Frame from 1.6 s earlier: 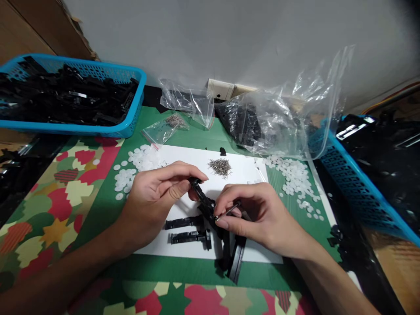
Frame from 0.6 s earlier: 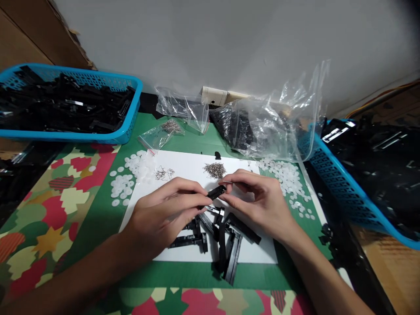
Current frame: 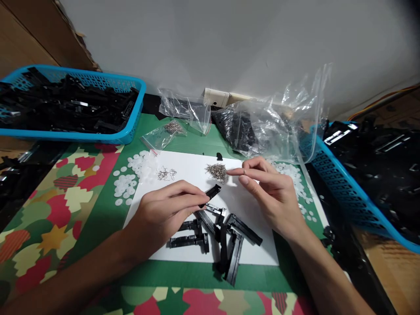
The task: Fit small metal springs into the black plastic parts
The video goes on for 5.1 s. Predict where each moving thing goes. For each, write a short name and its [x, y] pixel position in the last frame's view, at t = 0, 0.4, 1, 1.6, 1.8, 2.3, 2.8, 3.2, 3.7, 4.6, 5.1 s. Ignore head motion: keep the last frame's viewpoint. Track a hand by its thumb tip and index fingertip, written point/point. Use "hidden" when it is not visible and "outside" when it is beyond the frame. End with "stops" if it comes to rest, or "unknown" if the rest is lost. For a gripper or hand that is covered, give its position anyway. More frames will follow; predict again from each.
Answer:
black plastic part: [211, 193] [210, 193] [210, 193] [207, 194] [213, 199] [203, 199] [270, 188] outside hidden hidden hidden
thin metal pick tool: hidden [239, 177] [237, 179] [233, 181] [254, 176] hidden hidden hidden hidden hidden hidden
left hand: [197, 202]/[210, 201] [198, 202]/[211, 199] [199, 200]/[211, 199] [195, 196]/[208, 193] [200, 209]/[214, 203] [192, 208]/[197, 203] [197, 198]/[197, 170] [186, 206]/[203, 188] [182, 203]/[199, 196] [136, 149]/[139, 146] [151, 168]/[150, 166]
right hand: [239, 176]/[229, 172] [236, 176]/[229, 186] [233, 179]/[228, 188] [232, 180]/[227, 191] [251, 170]/[244, 183] [225, 208]/[225, 189] [288, 208]/[295, 202] outside outside [257, 182]/[249, 167] [246, 194]/[243, 189]

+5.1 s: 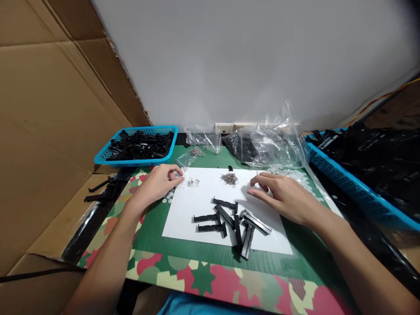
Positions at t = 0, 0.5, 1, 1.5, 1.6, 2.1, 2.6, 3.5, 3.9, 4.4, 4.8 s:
black plastic part: [224, 204] [224, 204] [224, 204] [224, 204] [224, 204] [224, 204] [225, 195] [218, 182] [220, 178] [222, 183] [223, 182]
left hand: [183, 177]/[182, 178] [182, 177]/[181, 177] [188, 177]/[189, 178] [196, 183]/[198, 187] [196, 183]/[197, 187] [205, 184]/[208, 186] [217, 196]/[221, 192] [216, 184]/[215, 183] [216, 185]/[219, 186] [222, 192]/[223, 198] [220, 188]/[221, 196]
right hand: [250, 190]/[251, 190] [236, 204]/[234, 202] [244, 187]/[241, 188] [237, 197]/[237, 200] [238, 200]/[236, 200] [242, 190]/[239, 192] [237, 204]/[234, 204] [241, 184]/[240, 185] [238, 180]/[239, 186] [221, 191]/[225, 197] [223, 190]/[223, 195]

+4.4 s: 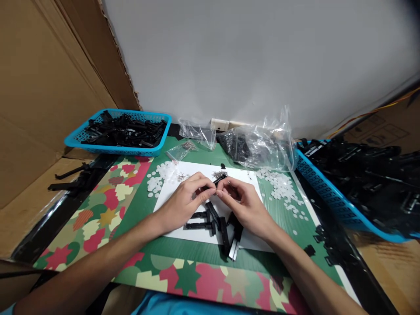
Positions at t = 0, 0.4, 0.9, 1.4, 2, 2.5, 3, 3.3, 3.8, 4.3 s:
black plastic part: [218, 180] [220, 180] [221, 177] [222, 180] [223, 181] [222, 182] [221, 179] [223, 183] [215, 191] [218, 192]
left hand: [217, 190]/[217, 196] [216, 186]/[214, 194] [216, 188]/[219, 192] [221, 199]/[218, 178] [220, 198]/[217, 181] [222, 200]/[212, 185] [219, 194]/[208, 186] [217, 185]/[214, 185] [216, 194]/[217, 188] [214, 194]/[218, 191]
right hand: [216, 189]/[218, 195] [218, 188]/[217, 193] [222, 188]/[221, 191] [228, 195]/[221, 196] [227, 199]/[221, 200] [226, 200]/[219, 199] [225, 196]/[218, 190] [229, 191]/[223, 185] [225, 192]/[219, 190] [224, 173]/[223, 190]

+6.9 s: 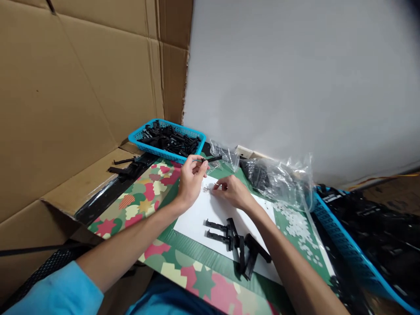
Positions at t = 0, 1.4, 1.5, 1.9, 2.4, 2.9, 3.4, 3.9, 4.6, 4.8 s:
black plastic part: [211, 159] [214, 163] [213, 163] [213, 163] [213, 164] [215, 166] [212, 164] [212, 164] [234, 196] [236, 201]
thin metal pick tool: hidden [222, 181] hidden hidden hidden hidden hidden hidden [249, 202] [243, 215]
left hand: [208, 161]/[204, 160] [214, 164]/[208, 163] [214, 163]/[208, 163] [214, 164]/[208, 163] [215, 164]/[209, 163] [216, 166]/[210, 164] [213, 163]/[207, 162] [214, 164]/[208, 162] [237, 193]/[240, 197] [239, 197]/[241, 203]
right hand: [215, 190]/[215, 190] [214, 183]/[217, 186] [215, 182]/[217, 184] [214, 189]/[214, 186] [215, 194]/[215, 192] [216, 178]/[214, 184] [217, 187]/[214, 187] [212, 187]/[211, 188] [243, 194]/[240, 195] [242, 201]/[236, 201]

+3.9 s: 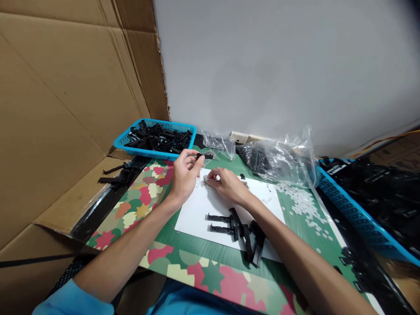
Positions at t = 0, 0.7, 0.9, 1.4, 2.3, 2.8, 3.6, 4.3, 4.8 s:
black plastic part: [204, 157] [231, 186] [233, 191] [235, 197] stops
thin metal pick tool: hidden [247, 190] [243, 204] [252, 202] [251, 202] [251, 202] [256, 195] [261, 189] [257, 191]
left hand: [205, 156]/[199, 155] [233, 182]/[237, 186] [235, 186]/[239, 192] [235, 189]/[236, 194] [236, 204]/[235, 199] [236, 205]/[234, 202] [233, 202]/[231, 201] [233, 205]/[237, 201] [230, 203]/[237, 202]
right hand: [209, 180]/[209, 182] [240, 183]/[237, 184] [240, 190]/[234, 191] [243, 189]/[239, 191] [250, 195]/[247, 204] [249, 196]/[249, 206] [249, 193]/[249, 200] [254, 186]/[248, 197] [250, 188]/[248, 202]

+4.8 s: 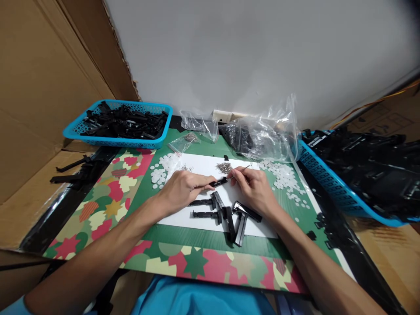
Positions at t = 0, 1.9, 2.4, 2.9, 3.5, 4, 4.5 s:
black plastic part: [248, 212] [248, 212] [248, 212] [249, 212] [223, 186] [219, 175] [215, 166]
left hand: [211, 187]/[219, 185] [211, 184]/[223, 181] [196, 162]/[200, 160] [213, 181]/[219, 182] [219, 187]/[224, 182] [213, 181]/[216, 174] [207, 170]/[210, 163]

